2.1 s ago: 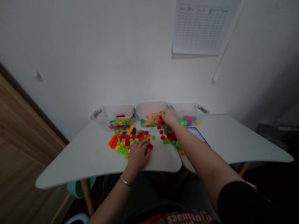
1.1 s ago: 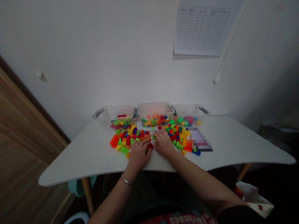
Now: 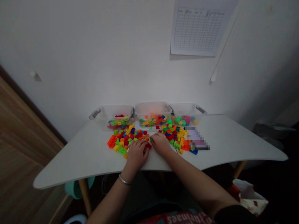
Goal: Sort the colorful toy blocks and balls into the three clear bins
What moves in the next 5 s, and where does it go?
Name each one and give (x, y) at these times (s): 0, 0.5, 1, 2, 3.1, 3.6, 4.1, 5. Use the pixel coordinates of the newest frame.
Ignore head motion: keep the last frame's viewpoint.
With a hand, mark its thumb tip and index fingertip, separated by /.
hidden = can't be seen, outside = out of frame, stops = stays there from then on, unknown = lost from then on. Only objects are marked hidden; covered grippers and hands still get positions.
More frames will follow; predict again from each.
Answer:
small green block: (151, 140) (161, 128) (165, 106) hidden hidden hidden hidden hidden
small red block: (160, 132) (160, 132) (160, 132) (160, 132) (160, 132) (156, 140) (166, 120) (162, 112)
right hand: (153, 140)/(150, 138) (160, 127)/(158, 125) (163, 112)/(161, 105) (167, 115)/(163, 107) (161, 138)/(160, 135) (156, 140)/(154, 138) (165, 122)/(163, 120) (162, 111)/(160, 113)

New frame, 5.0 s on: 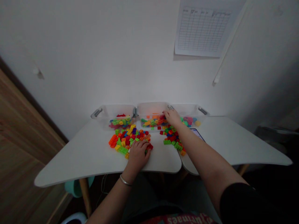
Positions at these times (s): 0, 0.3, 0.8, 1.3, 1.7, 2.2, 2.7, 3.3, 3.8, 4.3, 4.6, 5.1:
red square block: (159, 128) (159, 128) (159, 128) (159, 128) (159, 128) (158, 128) (155, 136) (156, 138) (157, 132) (154, 109) hidden hidden
left hand: (149, 149)/(150, 145) (149, 149)/(150, 145) (149, 148)/(150, 144) (149, 149)/(150, 144) (149, 148)/(150, 144) (149, 149)/(150, 144) (149, 149)/(150, 143) (152, 141)/(152, 135) (157, 133)/(157, 132) (153, 111)/(154, 110) (154, 112)/(154, 114) (156, 111)/(154, 116)
right hand: (164, 111)/(162, 114) (169, 116)/(166, 113) (158, 138)/(156, 129) (158, 136)/(158, 127) (158, 136)/(158, 128) (157, 135)/(157, 127) (156, 138)/(156, 137) (156, 141)/(156, 141) (159, 140)/(159, 138) (158, 143)/(156, 143) (158, 142)/(156, 142) (160, 141)/(158, 141)

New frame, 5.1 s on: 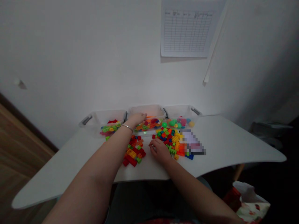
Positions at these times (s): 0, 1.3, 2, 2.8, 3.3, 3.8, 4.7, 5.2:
long red block: (131, 161) (131, 161) (131, 161) (131, 161) (131, 161) (131, 161) (131, 161) (143, 149)
left hand: (147, 115)/(146, 121) (147, 151)/(146, 140) (123, 147)/(116, 142) (139, 146)/(135, 140) (141, 149)/(141, 140) (140, 150)/(143, 146) (141, 149)/(142, 147) (143, 149)/(144, 146)
right hand: (151, 147)/(149, 147) (154, 144)/(151, 141) (143, 159)/(140, 150) (147, 153)/(144, 148) (146, 152)/(146, 149) (148, 150)/(147, 151) (147, 153)/(146, 148) (150, 149)/(146, 147)

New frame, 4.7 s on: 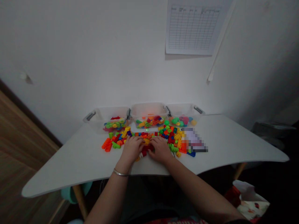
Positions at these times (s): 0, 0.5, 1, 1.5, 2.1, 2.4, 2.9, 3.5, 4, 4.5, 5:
long red block: (148, 147) (147, 144) (146, 115) (153, 113) (154, 118) stops
long yellow block: (146, 142) (146, 142) (146, 142) (146, 142) (146, 142) (146, 142) (146, 142) (148, 137) (139, 115) (143, 116) (142, 119)
left hand: (144, 145)/(145, 143) (145, 145)/(146, 142) (144, 119)/(143, 116) (151, 113)/(150, 114) (145, 115)/(148, 112) (143, 138)/(146, 135) (143, 143)/(145, 142) (145, 140)/(145, 140) (139, 120)/(137, 118) (143, 115)/(145, 116) (145, 115)/(146, 117)
right hand: (149, 149)/(149, 145) (152, 145)/(149, 143) (156, 142)/(153, 134) (155, 143)/(150, 141) (156, 143)/(151, 139) (157, 143)/(154, 136) (156, 143)/(153, 137) (156, 143)/(153, 137) (156, 143)/(152, 139) stops

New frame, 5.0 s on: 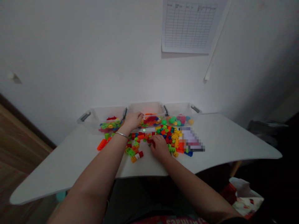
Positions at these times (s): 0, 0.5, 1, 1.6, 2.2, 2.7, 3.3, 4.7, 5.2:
small dark red block: hidden hidden hidden (132, 137) (131, 135) (135, 112) hidden hidden hidden
left hand: (142, 115)/(143, 117) (133, 127)/(136, 123) (133, 138)/(137, 134) (132, 137)/(135, 135) (132, 134)/(133, 131) (135, 112)/(139, 110) (145, 116)/(146, 116) (137, 142)/(139, 141) (146, 140)/(149, 137)

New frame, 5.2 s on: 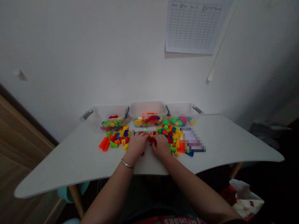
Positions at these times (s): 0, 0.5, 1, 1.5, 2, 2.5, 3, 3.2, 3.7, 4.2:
small orange block: (148, 135) (148, 137) (139, 113) (145, 114) hidden hidden hidden hidden hidden hidden
left hand: (147, 140)/(150, 136) (147, 138)/(148, 136) (141, 114)/(142, 111) (147, 113)/(146, 115) (145, 112)/(147, 112) (142, 135)/(143, 133) (142, 140)/(142, 136) (142, 139)/(142, 136) stops

